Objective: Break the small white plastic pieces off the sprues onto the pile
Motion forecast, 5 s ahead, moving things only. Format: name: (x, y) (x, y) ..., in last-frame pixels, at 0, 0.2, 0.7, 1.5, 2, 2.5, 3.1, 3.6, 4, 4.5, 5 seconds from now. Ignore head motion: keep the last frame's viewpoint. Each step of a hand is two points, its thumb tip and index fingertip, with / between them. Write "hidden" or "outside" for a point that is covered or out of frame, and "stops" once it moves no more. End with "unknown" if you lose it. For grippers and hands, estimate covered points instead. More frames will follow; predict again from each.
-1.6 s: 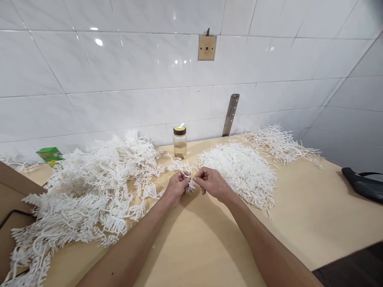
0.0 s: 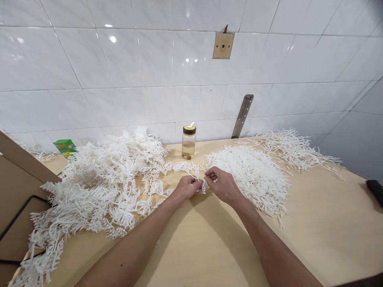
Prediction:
left hand: (206, 182)/(200, 189) (207, 184)/(200, 190) (205, 177)/(200, 186) (206, 176)/(199, 186) (203, 175)/(197, 185) (201, 174)/(196, 182) (202, 176)/(198, 182) (198, 177)/(195, 183) (200, 173)/(196, 180) (200, 176)/(197, 181) (201, 179)/(197, 183)
right hand: (208, 179)/(207, 177) (209, 178)/(205, 178) (219, 168)/(216, 169) (208, 176)/(206, 179) (229, 168)/(227, 168) (203, 177)/(202, 180) (203, 179)/(203, 182) (209, 177)/(207, 179) (226, 172)/(220, 169) (202, 181)/(203, 187) (204, 180)/(203, 185)

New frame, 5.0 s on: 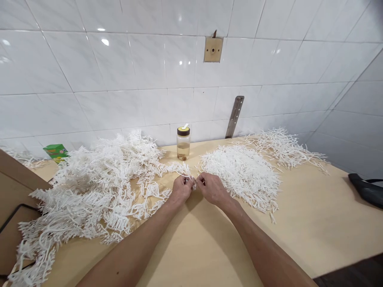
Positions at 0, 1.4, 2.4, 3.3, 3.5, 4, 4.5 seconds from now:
right hand: (199, 180)/(199, 185) (196, 184)/(196, 183) (197, 181)/(199, 185) (198, 184)/(199, 188) (196, 184)/(198, 188) (220, 169)/(218, 166) (197, 179)/(195, 181)

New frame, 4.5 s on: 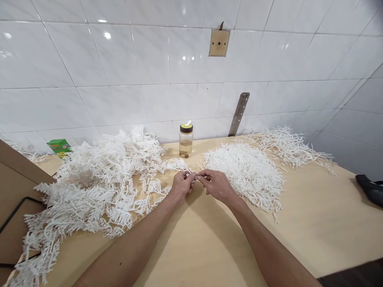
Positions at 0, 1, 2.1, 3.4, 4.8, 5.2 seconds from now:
left hand: (198, 172)/(194, 178) (199, 173)/(193, 178) (196, 169)/(192, 175) (191, 164)/(196, 166) (205, 178)/(200, 184) (200, 172)/(196, 181)
right hand: (199, 177)/(197, 178) (213, 174)/(212, 176) (198, 177)/(196, 176) (232, 160)/(230, 156) (201, 170)/(204, 170) (206, 166)/(206, 170)

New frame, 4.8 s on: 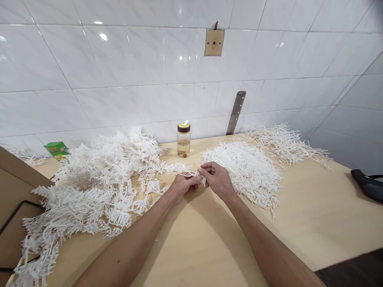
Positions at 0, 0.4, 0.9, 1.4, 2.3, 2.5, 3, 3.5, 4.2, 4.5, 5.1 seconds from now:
white plastic sprue: (195, 175) (187, 172) (190, 173) (192, 174) (189, 173) (189, 172) (190, 173) (191, 173) (191, 173) (189, 172) (188, 171)
left hand: (203, 177)/(198, 183) (198, 171)/(194, 180) (200, 173)/(194, 182) (202, 175)/(195, 183) (198, 172)/(191, 180) (197, 171)/(191, 178) (197, 172)/(192, 178) (201, 174)/(191, 183) (201, 174)/(191, 182) (198, 172)/(190, 181) (196, 169)/(193, 178)
right hand: (198, 169)/(202, 169) (203, 165)/(204, 169) (203, 172)/(201, 174) (204, 171)/(202, 174) (207, 170)/(204, 170) (203, 171)/(203, 171) (202, 172)/(200, 175) (203, 173)/(200, 173) (203, 173)/(202, 175) (220, 163)/(222, 166) (200, 172)/(199, 173)

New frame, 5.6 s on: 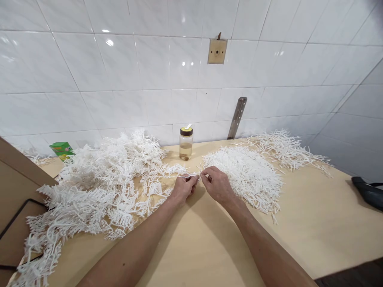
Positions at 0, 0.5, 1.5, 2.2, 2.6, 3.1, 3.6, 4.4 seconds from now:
right hand: (204, 175)/(202, 177) (203, 176)/(203, 180) (221, 167)/(222, 168) (201, 176)/(200, 179) (201, 177)/(200, 180) (200, 177)/(200, 181) (199, 176)/(199, 176) (200, 179)/(199, 183)

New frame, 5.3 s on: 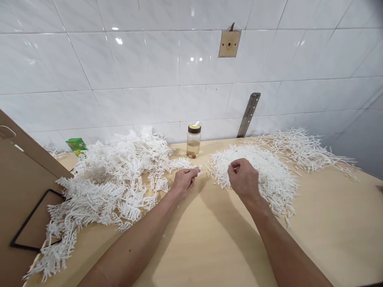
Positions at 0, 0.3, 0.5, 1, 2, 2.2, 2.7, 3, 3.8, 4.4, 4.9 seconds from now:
white plastic sprue: (195, 170) (196, 170) (197, 171) (199, 172) (199, 175) (192, 172) (196, 172) (197, 173) (192, 171) (200, 177) (204, 180)
white plastic sprue with small pieces: (181, 163) (181, 163) (181, 163) (181, 163) (181, 163) (181, 163) (181, 163) (181, 163) (181, 163) (189, 169) (194, 174)
left hand: (201, 169)/(197, 175) (200, 169)/(197, 176) (202, 169)/(199, 178) (203, 171)/(199, 178) (203, 171)/(196, 182) (197, 167)/(191, 176) (201, 169)/(197, 177) (202, 169)/(198, 178) (198, 168)/(193, 177) (205, 185)/(206, 189) (204, 190)/(207, 193)
right hand: (232, 167)/(232, 168) (212, 171)/(209, 170) (203, 175)/(202, 175) (205, 176)/(204, 177) (203, 180)/(203, 183) (198, 183)/(197, 186) (222, 166)/(220, 166) (201, 178)/(199, 177) (198, 184)/(196, 187) (204, 179)/(204, 172) (206, 180)/(206, 180)

